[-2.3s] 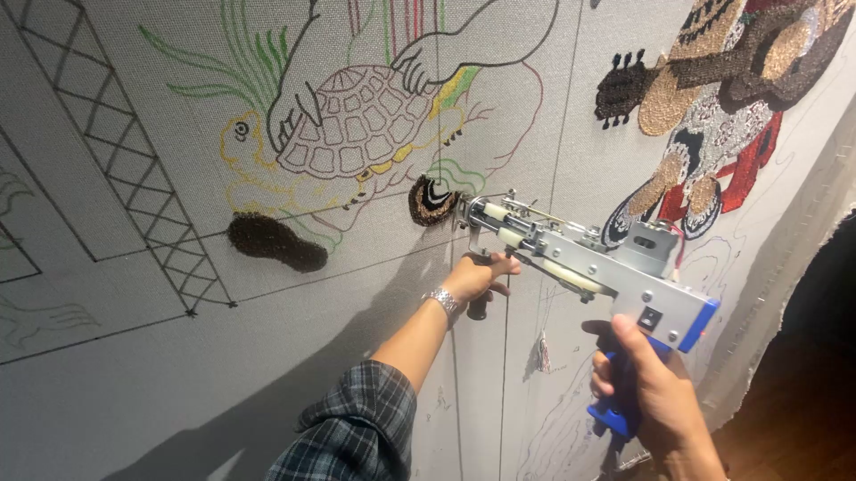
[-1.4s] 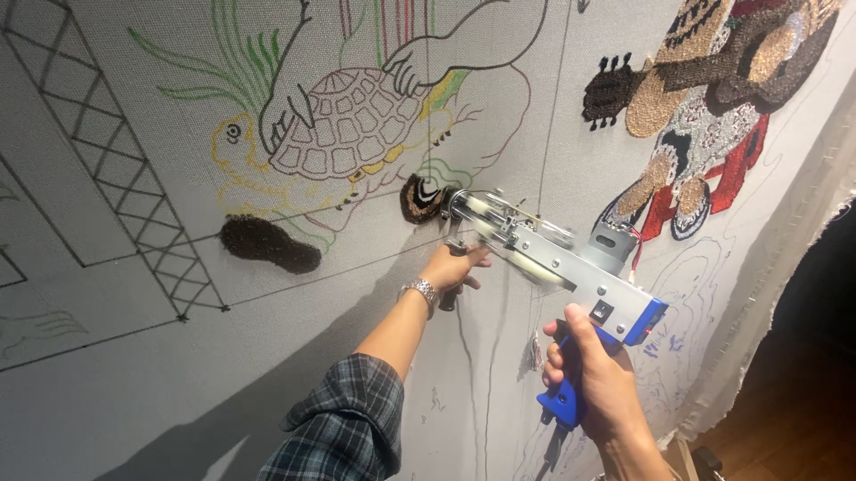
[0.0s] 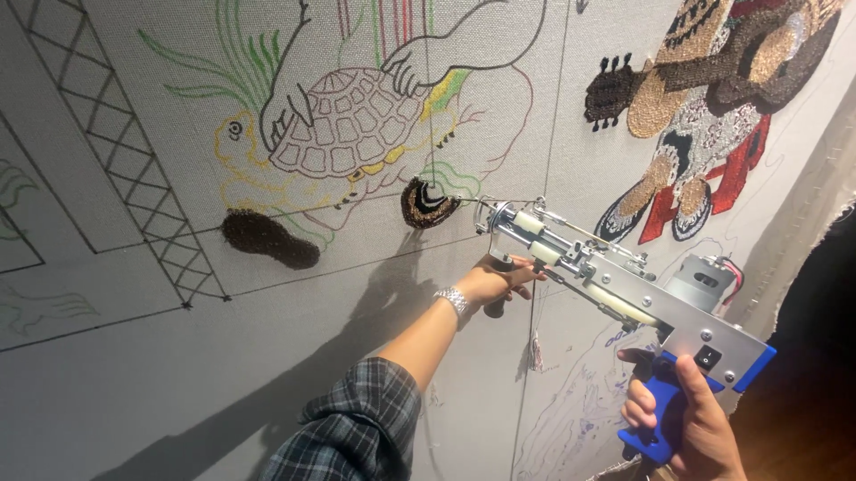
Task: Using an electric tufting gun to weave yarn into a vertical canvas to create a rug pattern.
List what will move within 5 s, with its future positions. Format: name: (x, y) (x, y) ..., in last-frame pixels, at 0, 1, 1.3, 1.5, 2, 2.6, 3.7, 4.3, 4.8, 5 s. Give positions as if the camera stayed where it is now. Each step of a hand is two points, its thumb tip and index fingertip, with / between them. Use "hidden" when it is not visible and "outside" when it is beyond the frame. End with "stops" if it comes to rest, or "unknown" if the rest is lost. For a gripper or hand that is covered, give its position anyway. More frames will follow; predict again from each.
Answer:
silver and blue electric tufting gun: (639, 303) (636, 318) (633, 317) (629, 314) (630, 312) (629, 315) (633, 324) stops
left hand: (537, 272)/(537, 269) (457, 211)/(448, 208) (455, 233)/(448, 230) (459, 218)/(445, 213) (451, 214)/(444, 217) (447, 210)/(441, 207) (439, 193)/(437, 191) (452, 199)/(442, 195) (455, 226)/(441, 227) (451, 259)/(428, 255)
right hand: (687, 359)/(623, 359) (676, 376)/(620, 375) (673, 375)/(615, 373) (670, 374)/(612, 370) (672, 371)/(616, 369) (671, 375)/(614, 375) (675, 384)/(624, 379) (672, 385)/(630, 374) (674, 388)/(625, 383) (676, 389)/(625, 385)

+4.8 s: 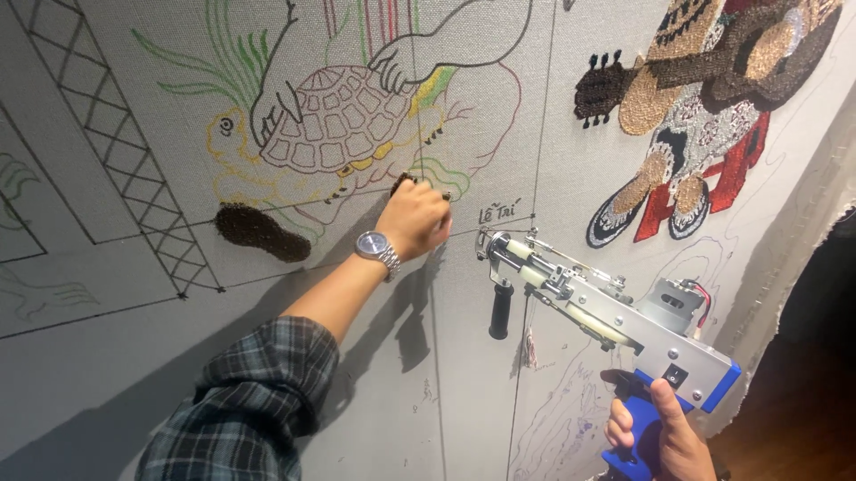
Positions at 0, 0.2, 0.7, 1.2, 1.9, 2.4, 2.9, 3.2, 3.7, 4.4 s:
silver and blue electric tufting gun: (625, 321) (624, 321) (615, 321) (612, 319) (591, 299) (584, 293) (578, 291) (580, 291) (570, 282) (519, 279)
left hand: (450, 221)/(437, 222) (446, 253)/(424, 249) (433, 237)/(443, 195) (433, 235)/(442, 188) (499, 295)/(503, 282) (490, 291)/(496, 296) (482, 301)/(490, 301) (485, 299)/(491, 302) (482, 287)/(482, 290) (425, 270)/(416, 265)
right hand: (661, 380)/(615, 376) (663, 382)/(615, 378) (654, 383)/(611, 377) (653, 379)/(616, 368) (635, 354)/(590, 363) (623, 343)/(583, 354) (616, 341)/(569, 352) (618, 339)/(572, 351) (600, 329)/(559, 342) (502, 322)/(487, 332)

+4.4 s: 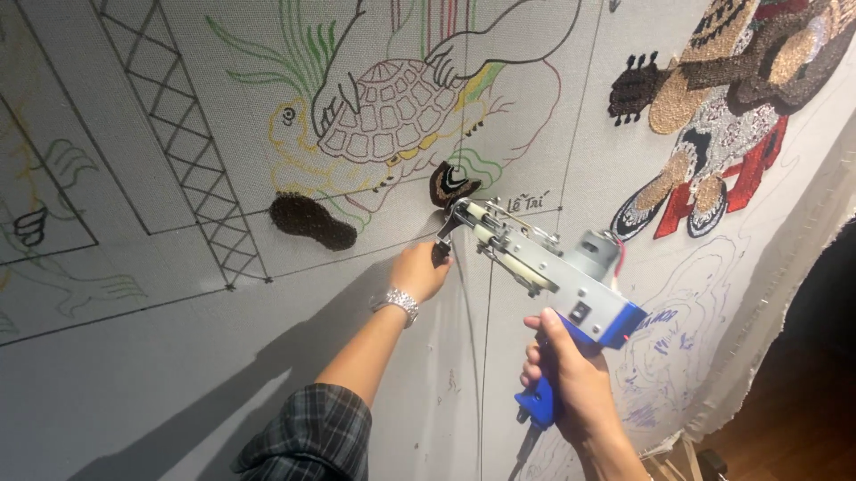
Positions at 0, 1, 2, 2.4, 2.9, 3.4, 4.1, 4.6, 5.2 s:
silver and blue electric tufting gun: (555, 273) (560, 281) (561, 282) (565, 282) (561, 281) (565, 281) (566, 279) (599, 291) (650, 312)
left hand: (452, 262)/(442, 258) (436, 266)/(432, 259) (438, 266)/(434, 255) (439, 265)/(435, 253) (437, 264)/(434, 256) (440, 264)/(436, 251) (443, 261)/(440, 249) (486, 270)/(480, 268) (542, 289)/(543, 278)
right hand: (548, 314)/(528, 324) (548, 326)/(531, 335) (553, 325)/(534, 335) (554, 324)/(536, 333) (553, 325)/(534, 335) (557, 325)/(538, 335) (563, 326)/(540, 332) (603, 345)/(573, 343) (664, 374)/(631, 365)

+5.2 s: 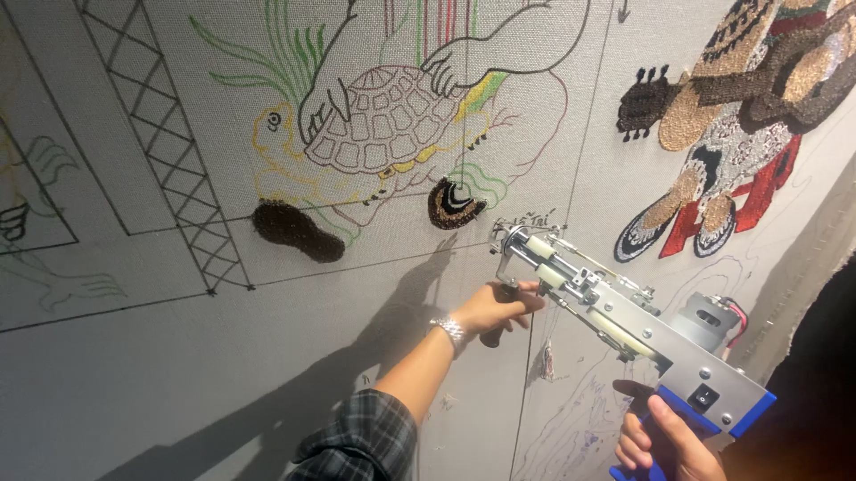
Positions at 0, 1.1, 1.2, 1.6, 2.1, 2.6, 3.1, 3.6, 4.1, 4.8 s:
silver and blue electric tufting gun: (645, 334) (626, 318) (626, 317) (626, 313) (615, 322) (602, 315) (577, 299) (561, 303) stops
left hand: (534, 304)/(537, 292) (532, 296)/(534, 283) (530, 292)/(530, 293) (530, 294)/(530, 300) (519, 301)/(519, 309) (511, 300)/(511, 308) (493, 283)/(491, 290) (452, 279)/(444, 287) (444, 279)/(435, 280) (445, 280)/(437, 279)
right hand: (657, 401)/(623, 388) (635, 386)/(614, 382) (633, 384)/(615, 376) (634, 380)/(611, 371) (623, 387)/(591, 384) (608, 380)/(578, 378) (565, 359)/(556, 360) (539, 359)/(521, 355) (542, 354)/(527, 361) (550, 349)/(528, 351)

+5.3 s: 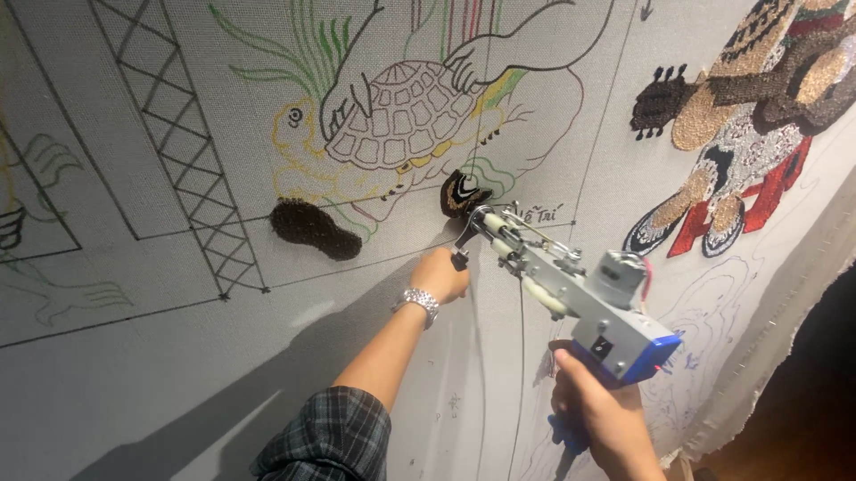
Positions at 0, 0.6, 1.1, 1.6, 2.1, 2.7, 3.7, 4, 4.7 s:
silver and blue electric tufting gun: (578, 297) (591, 295) (662, 318) (680, 310) (652, 318) (653, 316) (652, 314) (650, 314) (659, 307)
left hand: (464, 271)/(460, 279) (473, 270)/(468, 284) (551, 292)/(553, 287) (543, 273)/(523, 266) (462, 220)/(456, 218) (451, 224)/(448, 224) (465, 254)/(460, 253) (487, 260)/(480, 267) (479, 219)/(473, 219)
right hand: (561, 355)/(559, 354) (577, 354)/(558, 346) (676, 390)/(652, 373) (690, 386)/(658, 373) (664, 389)/(647, 395) (666, 389)/(639, 376) (664, 388)/(637, 375) (662, 390)/(634, 379) (670, 385)/(640, 373)

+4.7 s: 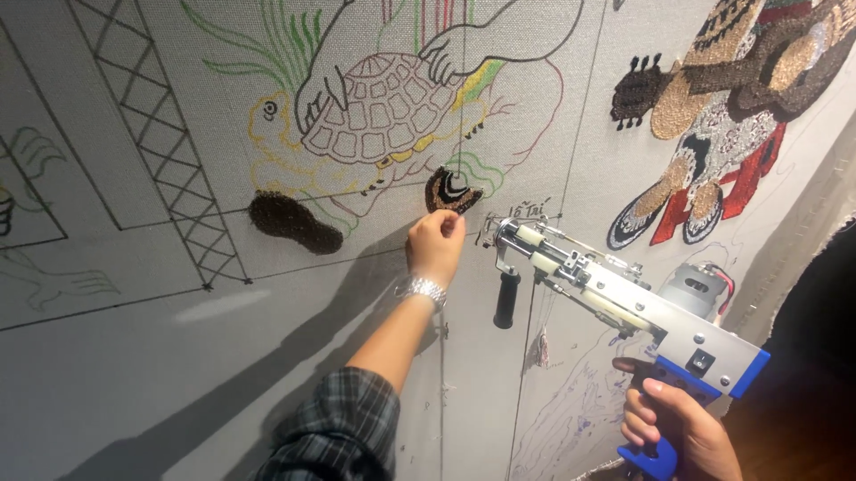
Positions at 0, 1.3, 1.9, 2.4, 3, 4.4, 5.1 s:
silver and blue electric tufting gun: (641, 306) (652, 313) (655, 311) (637, 303) (624, 295) (605, 285) (544, 277)
left hand: (464, 220)/(458, 220) (458, 204)/(455, 212) (459, 219)/(452, 222) (511, 289)/(501, 277) (520, 295)/(518, 299) (505, 285)/(505, 289) (470, 271)/(465, 275)
right hand: (651, 383)/(623, 372) (663, 389)/(629, 375) (666, 389)/(632, 373) (647, 381)/(622, 370) (632, 371)/(602, 358) (611, 357)/(580, 345) (541, 344)/(538, 332)

